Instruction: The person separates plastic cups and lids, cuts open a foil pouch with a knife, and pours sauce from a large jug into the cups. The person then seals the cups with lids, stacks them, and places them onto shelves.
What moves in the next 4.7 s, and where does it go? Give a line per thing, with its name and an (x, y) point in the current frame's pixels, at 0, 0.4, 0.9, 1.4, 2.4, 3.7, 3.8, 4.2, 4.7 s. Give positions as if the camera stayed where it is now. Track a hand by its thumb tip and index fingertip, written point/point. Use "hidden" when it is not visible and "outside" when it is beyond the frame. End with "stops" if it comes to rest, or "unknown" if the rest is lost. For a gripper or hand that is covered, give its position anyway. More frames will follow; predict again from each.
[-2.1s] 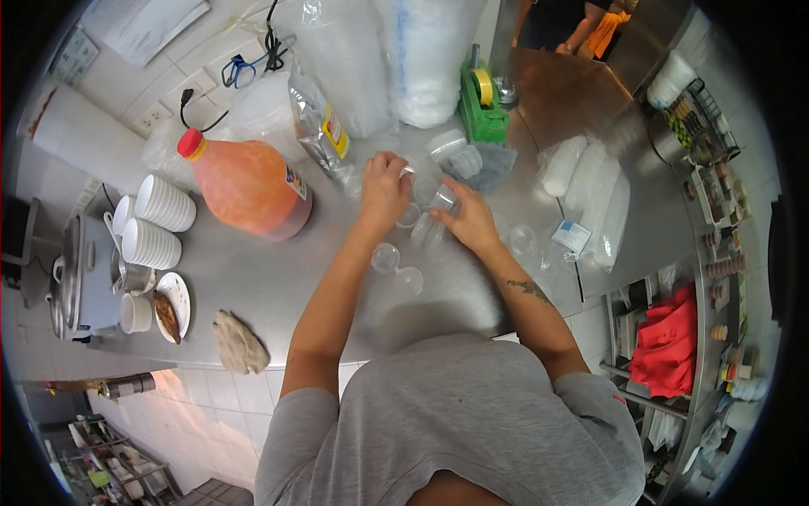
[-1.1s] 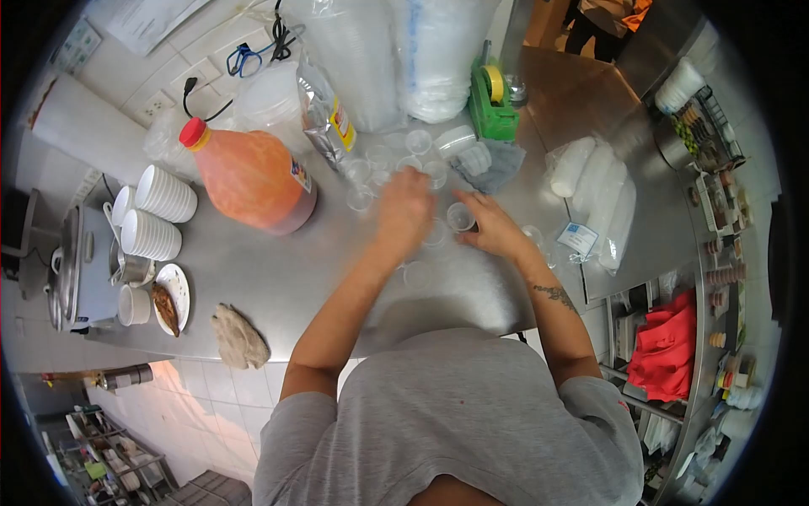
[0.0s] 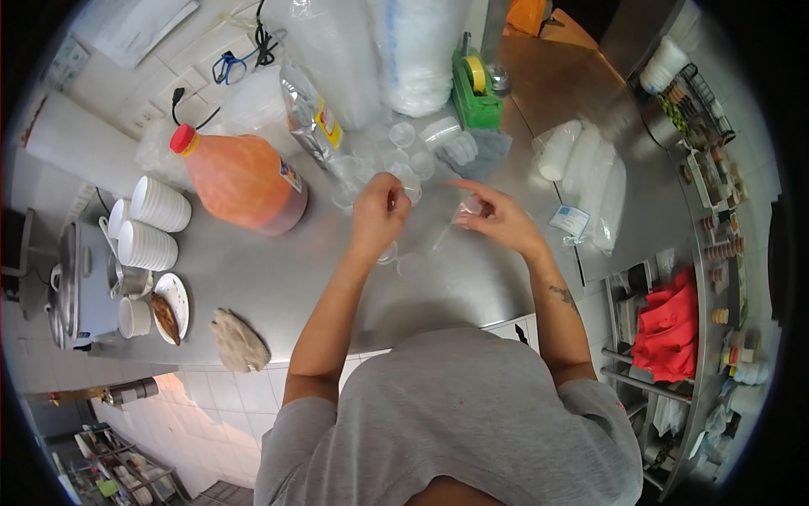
large jug of red sauce: (244, 182) (246, 180) (254, 236) (270, 282) (261, 248) (251, 213) (251, 213) (261, 210) (243, 265)
red jug cap: (181, 138) (184, 137) (185, 202) (227, 219) (181, 215) (302, 308) stops
beige rag: (238, 342) (238, 342) (238, 342) (238, 342) (238, 342) (226, 327) (188, 343) stops
short stack of clear cups: (470, 206) (408, 229) hidden hidden hidden hidden hidden hidden hidden
left hand: (411, 196)/(405, 191) (174, 155)/(175, 141) (200, 229)/(198, 222) (233, 261)/(213, 247) (209, 239)/(193, 232) (226, 293)/(215, 284) (211, 265)/(196, 251) (212, 203)/(215, 204) (239, 218)/(227, 196)
right hand: (460, 221)/(458, 188) (404, 248)/(401, 217) (346, 228)/(338, 191) (217, 248)/(261, 210) (183, 237)/(182, 209) (307, 323)/(294, 303) (309, 310)/(302, 293) (360, 255)/(377, 246) (360, 244)/(364, 202)

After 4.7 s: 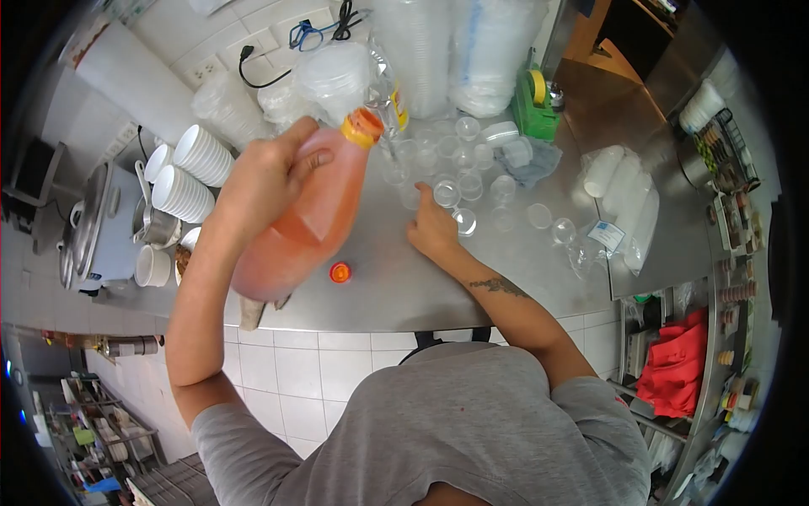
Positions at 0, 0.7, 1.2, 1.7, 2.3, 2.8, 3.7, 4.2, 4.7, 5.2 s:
large jug of red sauce: (301, 218) (312, 273) (288, 270) (280, 278) (277, 292) (271, 294) stops
small clear sauce cup: (403, 231) (411, 220) (402, 230) (386, 235) (363, 233) (357, 243) stops
small clear sauce cup: hidden hidden hidden (395, 172) (395, 172) (395, 172) (384, 196) (376, 217) (378, 227) (381, 228)
left hand: (322, 160)/(312, 138) (358, 237)/(356, 216) (350, 240)/(351, 228) (335, 246)/(334, 227) (310, 246)/(309, 238) (312, 251)/(307, 241) (312, 252)/(308, 243) (313, 252)/(309, 246) stops
right hand: (413, 224)/(423, 185) (414, 241)/(417, 203) (409, 248)/(406, 214) (393, 252)/(389, 217) (366, 247)/(365, 217) (362, 256)/(357, 225) (384, 208)/(387, 197) (381, 232)/(375, 208) (383, 243)/(379, 218) (387, 247)/(381, 220)

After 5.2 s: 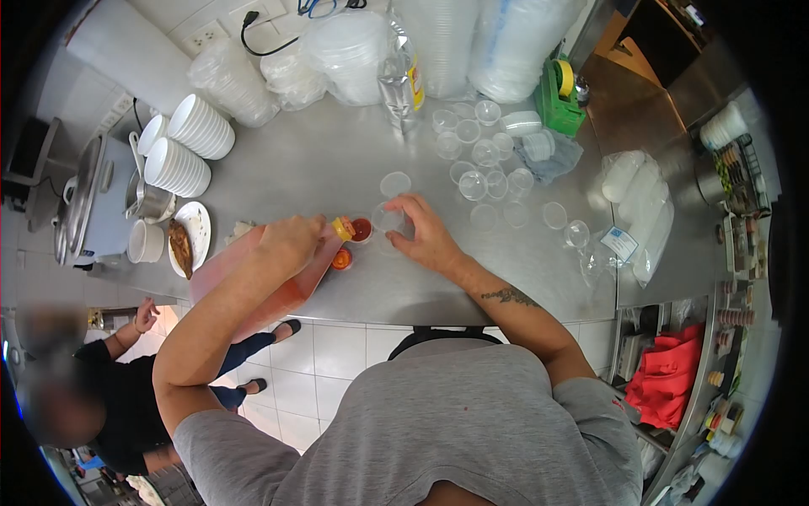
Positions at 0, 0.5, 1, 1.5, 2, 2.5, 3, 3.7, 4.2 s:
large jug of red sauce: (265, 281) (264, 282) (269, 282) (279, 290) (284, 282) (274, 264) (273, 264) (273, 261) (287, 260)
small clear sauce cup: (388, 216) (386, 213) (388, 211) (378, 209) (367, 210) (378, 204) (379, 206) (379, 207) (385, 200)
left hand: (315, 241)/(313, 233) (315, 243)/(312, 233) (318, 241)/(311, 229) (304, 238)/(291, 229) (321, 230)/(316, 218) (329, 219)/(328, 206) (332, 221)/(330, 205) (338, 215)/(332, 203) (338, 208)/(329, 196)
right hand: (393, 236)/(389, 207) (394, 231)/(388, 201) (396, 230)/(390, 196) (387, 227)/(380, 190) (369, 228)/(363, 183) (382, 223)/(377, 172) (384, 224)/(379, 175) (385, 223)/(381, 173) (388, 216)/(387, 167)

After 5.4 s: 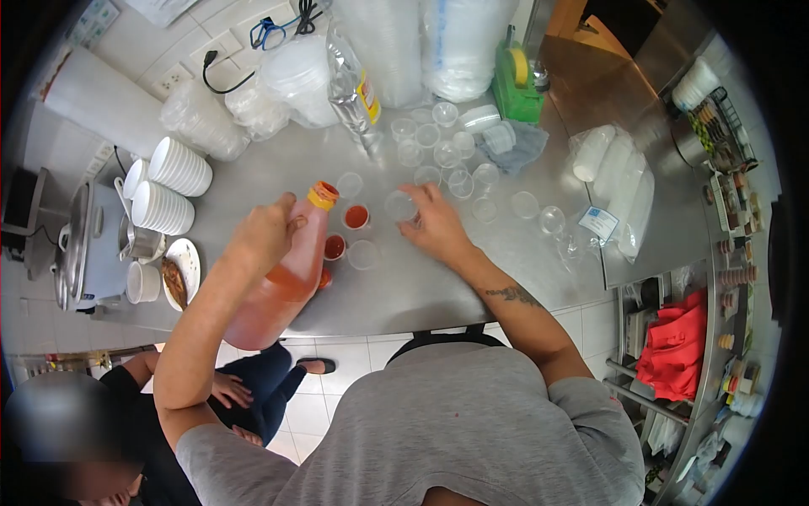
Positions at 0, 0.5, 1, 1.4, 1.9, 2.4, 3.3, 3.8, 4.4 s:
large jug of red sauce: (276, 278) (275, 281) (288, 281) (298, 292) (305, 296) (309, 296) (312, 294) (314, 300) (326, 307)
small clear sauce cup: (401, 206) (383, 223) (393, 232) (398, 243) stops
small clear sauce cup: (552, 220) (552, 220) (552, 220) (552, 220) (552, 220) (533, 204) (456, 222) (442, 219) (430, 219)
left hand: (301, 218)/(285, 212) (330, 238)/(326, 223) (349, 248)/(343, 233) (359, 261)/(352, 244) (364, 261)/(356, 246) (364, 261)/(355, 245) (362, 255)/(358, 249) (361, 259)/(354, 245) (359, 256)/(347, 247)
right hand: (402, 228)/(404, 192) (390, 243)/(383, 205) (400, 251)/(395, 213) (406, 262)/(401, 226) (411, 266)/(404, 224) (528, 215)/(529, 193) (466, 198)/(468, 205) (459, 196)/(463, 205) (447, 197)/(449, 205)

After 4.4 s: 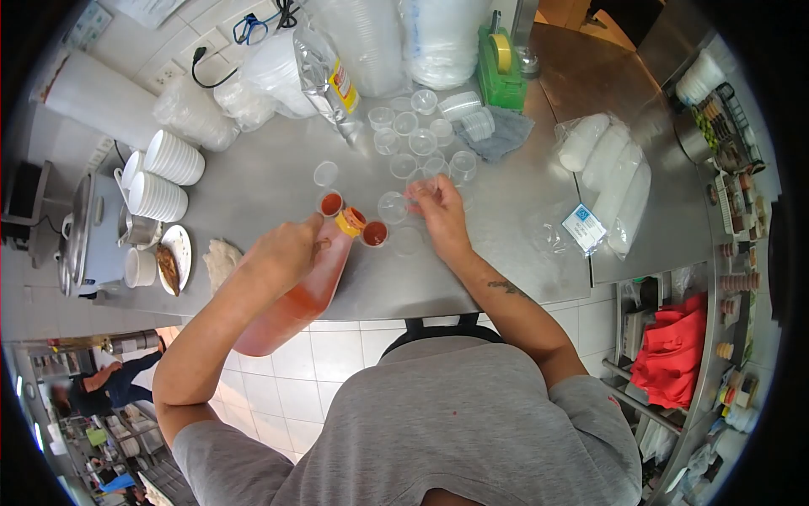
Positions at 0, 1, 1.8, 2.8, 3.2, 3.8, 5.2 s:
large jug of red sauce: (289, 291) (274, 260) (267, 258) (268, 250) (264, 252) (262, 254) (261, 246)
small clear sauce cup: (393, 206) (372, 195) (365, 199) (358, 201) stops
small clear sauce cup: (463, 164) (463, 164) (463, 164) (461, 166) (486, 170) (458, 170) (365, 183)
left hand: (321, 243)/(312, 234) (330, 212)/(327, 202) (320, 209)/(316, 199) (320, 203)/(313, 196) (309, 207)/(308, 200) (309, 210)/(308, 199) (315, 199)/(310, 190)
right hand: (415, 185)/(417, 193) (395, 172)/(402, 181) (387, 172)/(395, 182) (459, 179)/(468, 150) (492, 166)/(486, 161) (451, 174)/(453, 158) (362, 207)/(367, 169)

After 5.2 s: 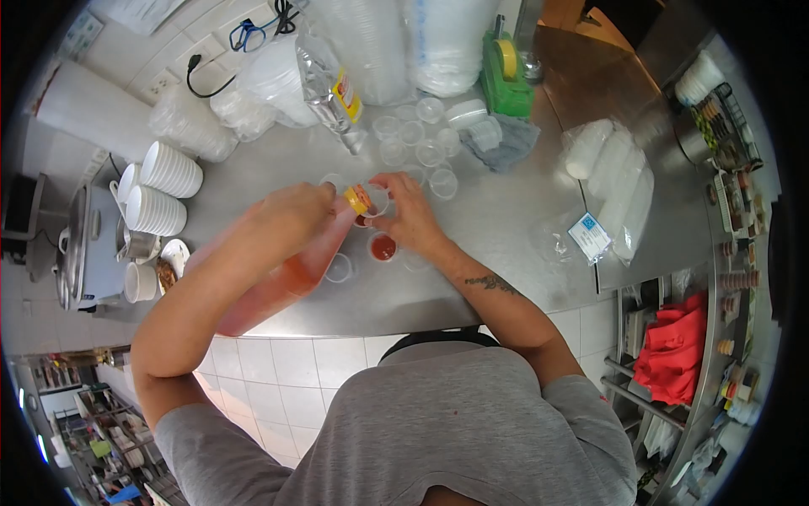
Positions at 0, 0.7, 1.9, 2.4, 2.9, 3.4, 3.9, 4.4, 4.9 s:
large jug of red sauce: (269, 267) (283, 269) (311, 285) (324, 292) (326, 290) (319, 293) (308, 305) (302, 312) (301, 315)
small clear sauce cup: (375, 200) (396, 208) (404, 219) (414, 227) stops
small clear sauce cup: (442, 183) (442, 183) (442, 183) (442, 183) (438, 179) (420, 220) (413, 242) (406, 252) (406, 254)
left hand: (324, 216)/(317, 207) (347, 222)/(342, 210) (350, 231)/(339, 220) (362, 231)/(346, 222) (359, 233)/(350, 217) (363, 239)/(358, 224) (372, 259)/(365, 251) (365, 267)/(354, 260) (357, 273)/(355, 266)
right hand: (371, 221)/(375, 183) (390, 229)/(394, 189) (395, 239)/(401, 198) (414, 241)/(408, 206) (426, 173)/(442, 142) (434, 230)/(423, 201) (429, 257)/(416, 227) (422, 266)/(408, 237) (419, 272)/(407, 241)

